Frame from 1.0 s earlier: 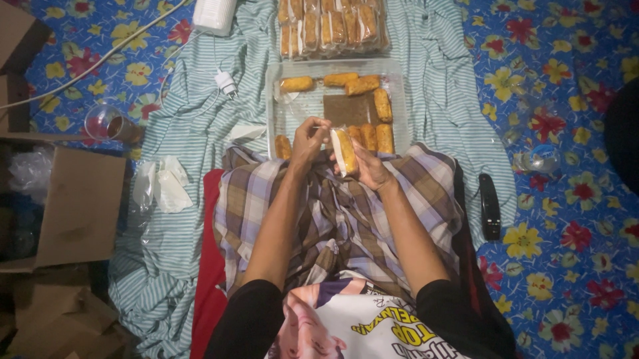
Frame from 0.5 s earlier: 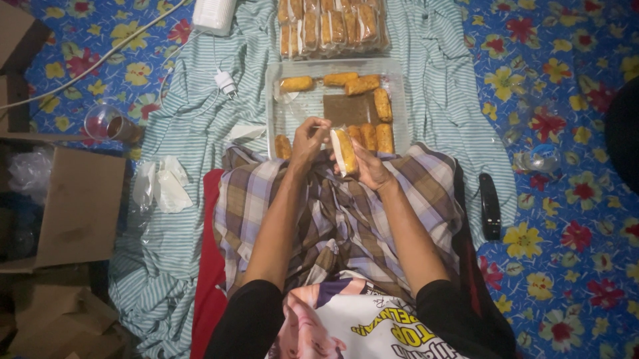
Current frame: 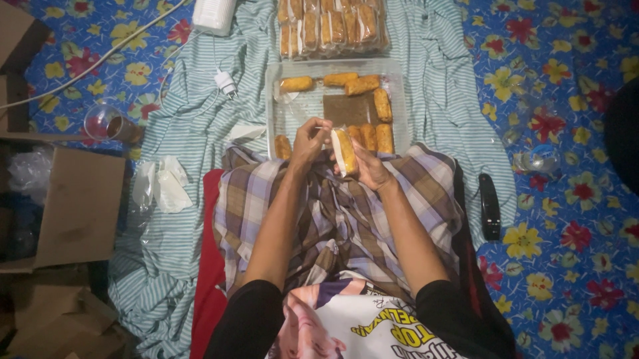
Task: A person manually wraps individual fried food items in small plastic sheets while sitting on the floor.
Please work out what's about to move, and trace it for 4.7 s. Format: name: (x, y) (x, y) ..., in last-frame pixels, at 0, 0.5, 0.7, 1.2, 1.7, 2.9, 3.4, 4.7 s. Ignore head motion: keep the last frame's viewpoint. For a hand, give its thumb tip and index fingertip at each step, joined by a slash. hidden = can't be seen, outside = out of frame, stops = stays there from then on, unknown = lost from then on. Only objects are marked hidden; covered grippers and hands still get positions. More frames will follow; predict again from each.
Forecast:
fried snack in clear plastic wrapper: (344, 152) (345, 152) (344, 152) (344, 153) (345, 153) (359, 139) (362, 135) (354, 138)
left hand: (328, 128)/(331, 124) (329, 129)/(332, 125) (327, 127)/(329, 123) (329, 129)/(332, 125) (330, 126)/(335, 127) (342, 134)/(341, 132) (355, 148)/(348, 139) (351, 151)/(344, 140)
right hand: (354, 145)/(337, 132) (355, 145)/(336, 132) (355, 145)/(337, 132) (354, 144)/(337, 132) (355, 148)/(338, 134) (372, 133)/(355, 128) (372, 131)/(358, 123) (375, 129)/(368, 114)

